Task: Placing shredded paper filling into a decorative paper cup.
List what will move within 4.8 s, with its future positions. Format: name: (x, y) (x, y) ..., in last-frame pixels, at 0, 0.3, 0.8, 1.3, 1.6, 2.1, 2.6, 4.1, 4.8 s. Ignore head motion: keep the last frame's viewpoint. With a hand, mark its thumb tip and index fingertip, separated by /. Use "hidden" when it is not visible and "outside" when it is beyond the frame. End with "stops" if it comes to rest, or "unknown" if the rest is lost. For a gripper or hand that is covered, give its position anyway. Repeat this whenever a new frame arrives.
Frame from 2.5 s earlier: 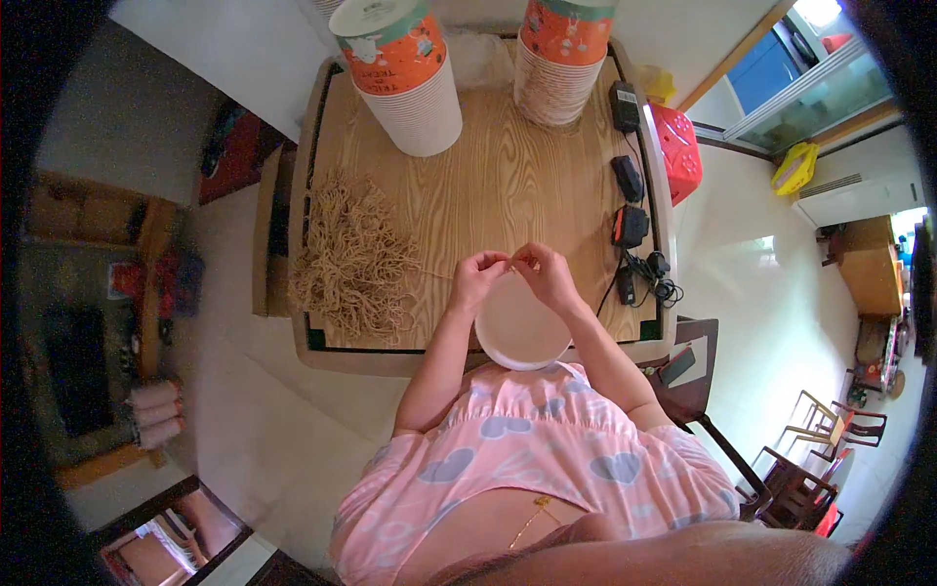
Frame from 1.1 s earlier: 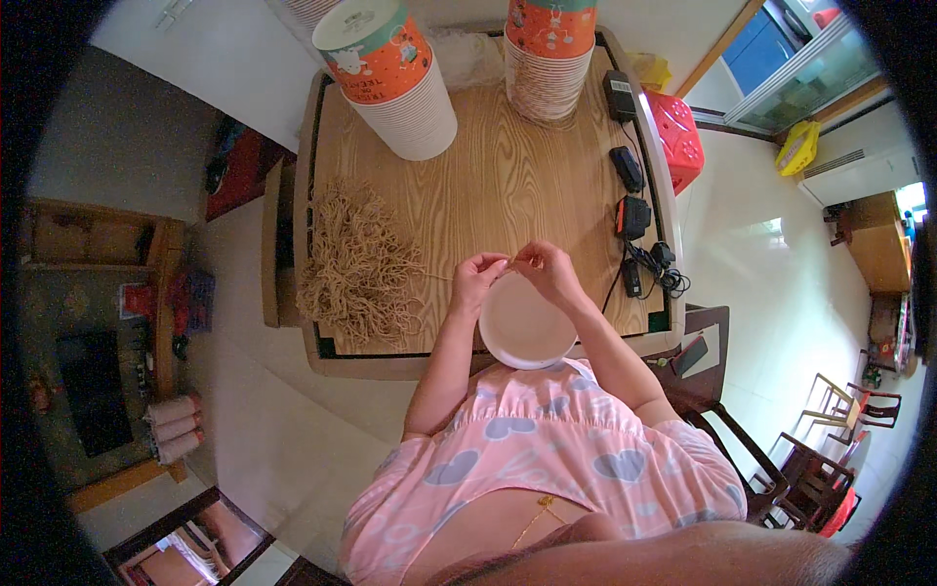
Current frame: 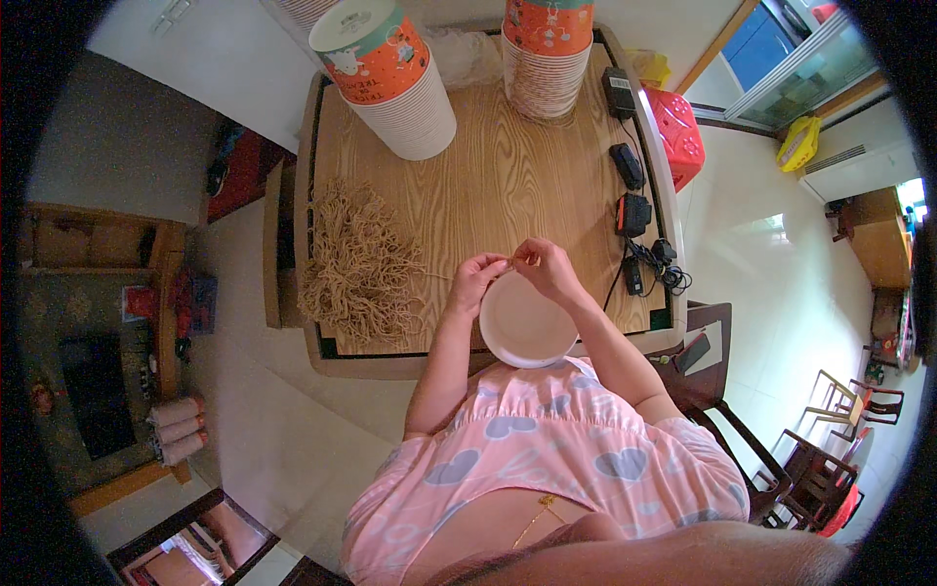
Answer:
piece of brown paper twine: (509, 262) (509, 262) (507, 264) (512, 259) (513, 259) (517, 255) (505, 242) (518, 251) (518, 250)
right hand: (516, 262)/(520, 260) (516, 262)/(521, 258) (518, 268)/(516, 262) (515, 252)/(520, 251) (515, 255)/(515, 262) (525, 252)/(521, 248) (512, 243)/(514, 240) (518, 255)/(521, 248) (519, 250)/(523, 251)

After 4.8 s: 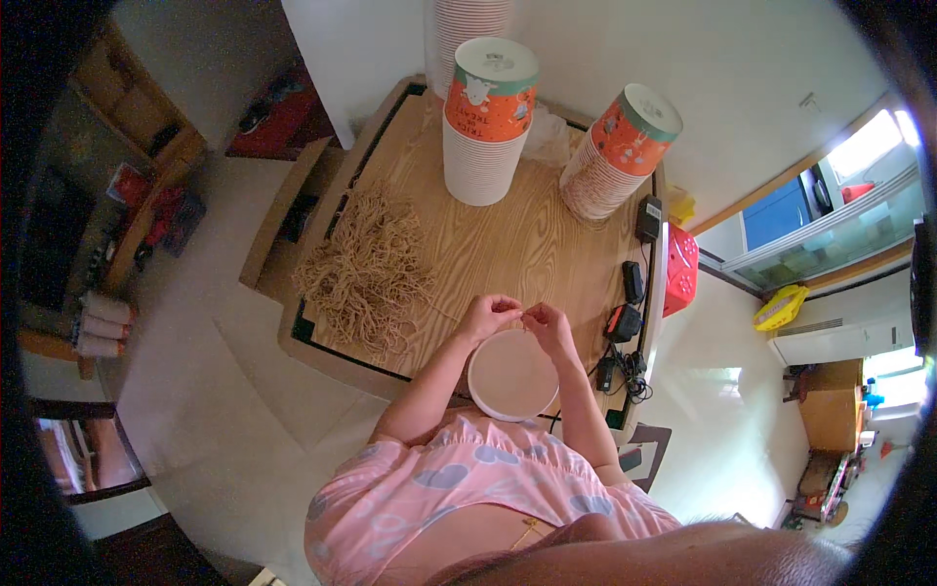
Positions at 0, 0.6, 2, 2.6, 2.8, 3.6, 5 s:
piece of brown paper twine: (523, 316) (521, 314) (499, 308) (521, 334) stops
left hand: (517, 311)/(518, 307) (520, 307)/(518, 307) (496, 293)/(493, 294) (505, 331)/(513, 326) (522, 334)/(523, 331) (518, 339)/(515, 338) (518, 329)/(513, 324)
right hand: (524, 317)/(526, 319) (522, 314)/(525, 317) (520, 320)/(521, 323) (533, 342)/(534, 336) (531, 346)/(531, 342) stops

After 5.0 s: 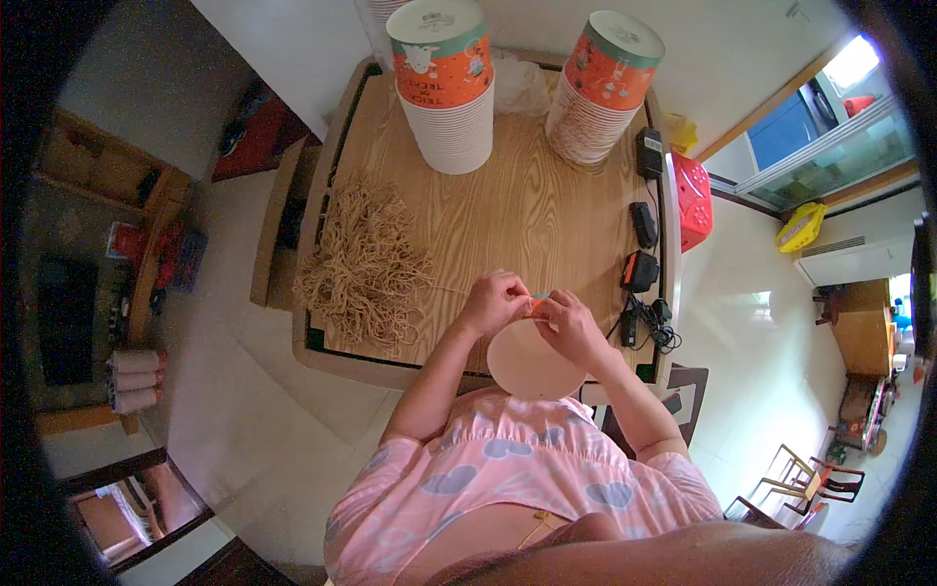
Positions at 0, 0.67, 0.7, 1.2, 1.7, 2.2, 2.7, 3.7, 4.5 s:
decorative paper cup with white interior: (536, 359) (522, 309) (519, 314) (504, 353) (506, 310) (516, 308) stops
piece of brown paper twine: (531, 306) (513, 294) (513, 294) (502, 287) (524, 287) (560, 286) (549, 291) stops
left hand: (525, 299)/(520, 295) (486, 308)/(473, 297) (483, 315)/(472, 304) (468, 333)/(463, 315) (481, 268)/(483, 263) (563, 304)/(559, 282) (538, 295)/(535, 291) (548, 296)/(544, 295) (543, 293)/(540, 289)
right hand: (543, 322)/(542, 313) (562, 331)/(563, 328) (555, 340)/(556, 339) (500, 275)/(505, 267) (619, 339)/(610, 327) (565, 292)/(570, 286) (561, 300)/(561, 280) (552, 288)/(558, 300) (557, 295)/(556, 292)

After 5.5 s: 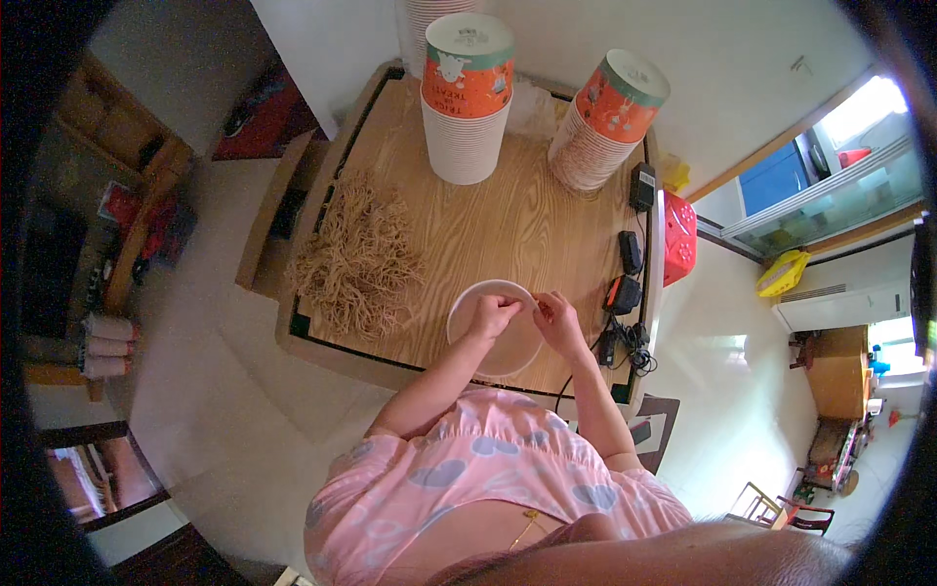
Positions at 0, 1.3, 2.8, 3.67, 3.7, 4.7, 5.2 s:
decorative paper cup with white interior: (495, 328) (495, 329) (493, 329) (494, 329) (493, 329) (517, 357) (526, 359)

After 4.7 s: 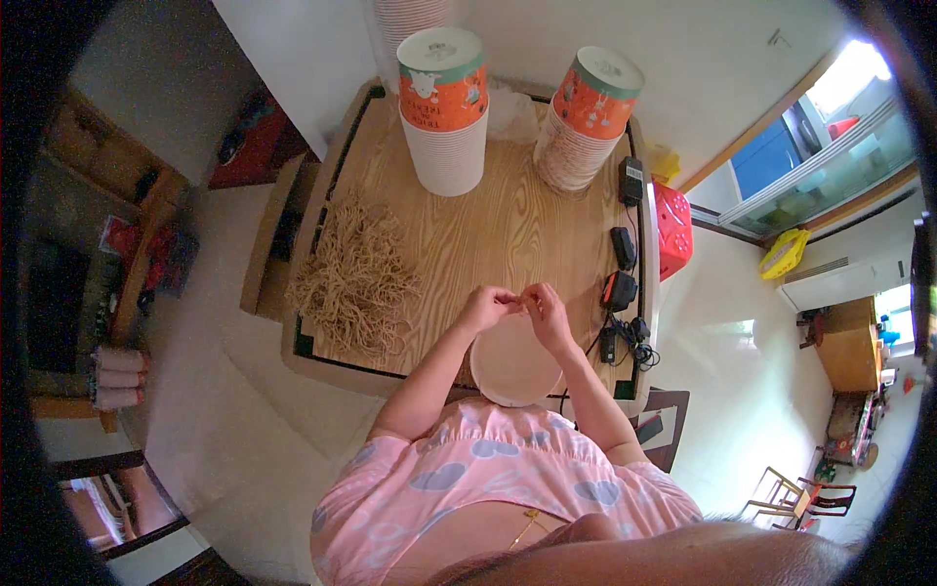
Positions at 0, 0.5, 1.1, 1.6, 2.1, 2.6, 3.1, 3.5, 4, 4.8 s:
right hand: (528, 298)/(529, 296) (523, 313)/(529, 309) (526, 309)/(528, 307) (524, 312)/(526, 305) (524, 315)/(527, 310) (520, 316)/(526, 310) (528, 308)/(531, 302) (523, 305)/(530, 302) (526, 319)/(527, 315) (529, 312)/(531, 307)

